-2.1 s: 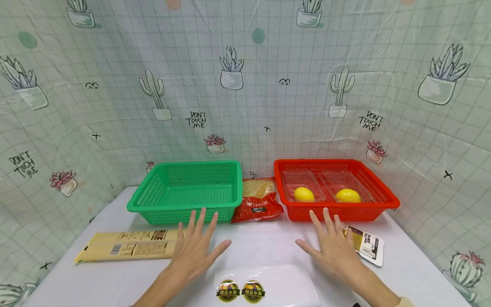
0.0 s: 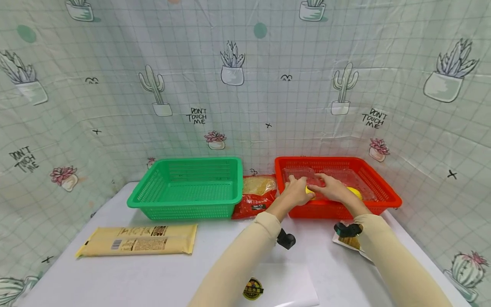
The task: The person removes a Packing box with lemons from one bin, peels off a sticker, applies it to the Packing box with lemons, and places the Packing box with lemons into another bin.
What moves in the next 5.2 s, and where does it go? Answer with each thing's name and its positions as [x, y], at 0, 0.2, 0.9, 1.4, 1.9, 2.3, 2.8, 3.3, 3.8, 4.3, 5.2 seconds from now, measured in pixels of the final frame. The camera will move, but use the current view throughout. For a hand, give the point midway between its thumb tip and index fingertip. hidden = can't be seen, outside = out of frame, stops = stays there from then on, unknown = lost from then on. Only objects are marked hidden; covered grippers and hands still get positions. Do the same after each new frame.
clear plastic box with lemon: [305, 181] [306, 182] [307, 182] [306, 181] [308, 177] [311, 175] [306, 175] [301, 178] [296, 182] [285, 194] [269, 208]
left hand: [311, 185] [311, 187] [311, 194] [312, 193] [310, 179] [304, 169] [293, 167] [287, 172] [278, 178] [267, 187] [250, 205]
right hand: [313, 180] [312, 181] [312, 184] [316, 181] [319, 176] [324, 169] [322, 168] [319, 166] [313, 165] [306, 165] [292, 183]

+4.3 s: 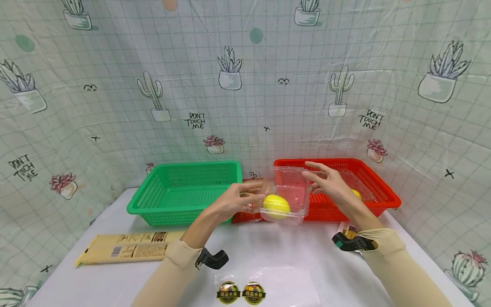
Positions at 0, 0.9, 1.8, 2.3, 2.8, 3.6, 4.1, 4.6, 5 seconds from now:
clear plastic box with lemon: [285, 196] [269, 210] [261, 226] [257, 232] [255, 237] stops
left hand: [267, 190] [249, 208] [232, 212] [230, 214] [230, 217] [231, 219] [232, 219] [229, 221] [227, 243]
right hand: [305, 167] [291, 185] [290, 217] [286, 228] [284, 231] [285, 231] [286, 232] [285, 237] [276, 259]

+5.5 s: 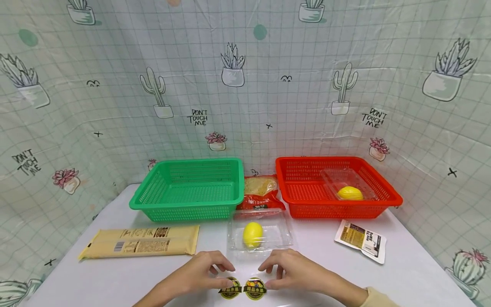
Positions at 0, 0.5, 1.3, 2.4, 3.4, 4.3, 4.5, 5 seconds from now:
round black and gold sticker: [255, 288] [255, 288] [254, 290] [254, 287] [263, 240] [261, 225] [261, 225] [258, 222]
left hand: [235, 275] [242, 285] [243, 287] [243, 289] [250, 253] [256, 221] [257, 222] [255, 219]
right hand: [264, 277] [260, 283] [259, 286] [261, 275] [267, 233] [265, 219] stops

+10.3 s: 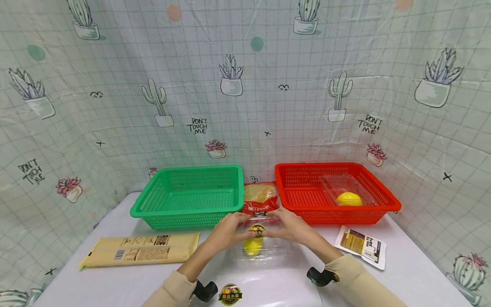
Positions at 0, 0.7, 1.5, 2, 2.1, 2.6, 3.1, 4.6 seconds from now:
clear plastic box with lemon: [259, 240] [259, 240] [259, 240] [259, 240] [259, 240] [259, 240] [260, 241] [246, 206]
round black and gold sticker: [258, 231] [258, 231] [257, 229] [257, 229] [257, 229] [257, 229] [257, 230] [244, 194]
left hand: [255, 223] [255, 220] [256, 223] [241, 225] [238, 225] [233, 224] [235, 225] [217, 194]
right hand: [266, 223] [265, 222] [265, 222] [277, 225] [280, 227] [285, 235] [285, 239] [276, 198]

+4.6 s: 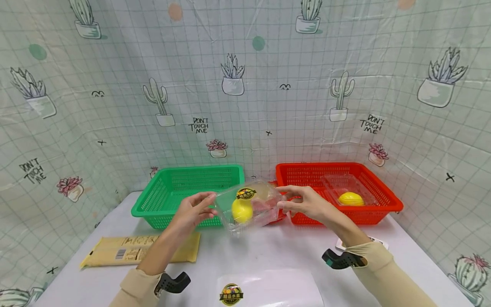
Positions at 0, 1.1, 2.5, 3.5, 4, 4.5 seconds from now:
clear plastic box with lemon: [248, 206] [224, 185] [217, 188] [218, 190] stops
round black and gold sticker: [245, 194] [221, 174] [215, 180] [217, 184] stops
left hand: [218, 194] [206, 183] [206, 192] [207, 197] [207, 198] [234, 186]
right hand: [278, 198] [248, 165] [229, 178] [227, 187] [229, 186] [263, 182]

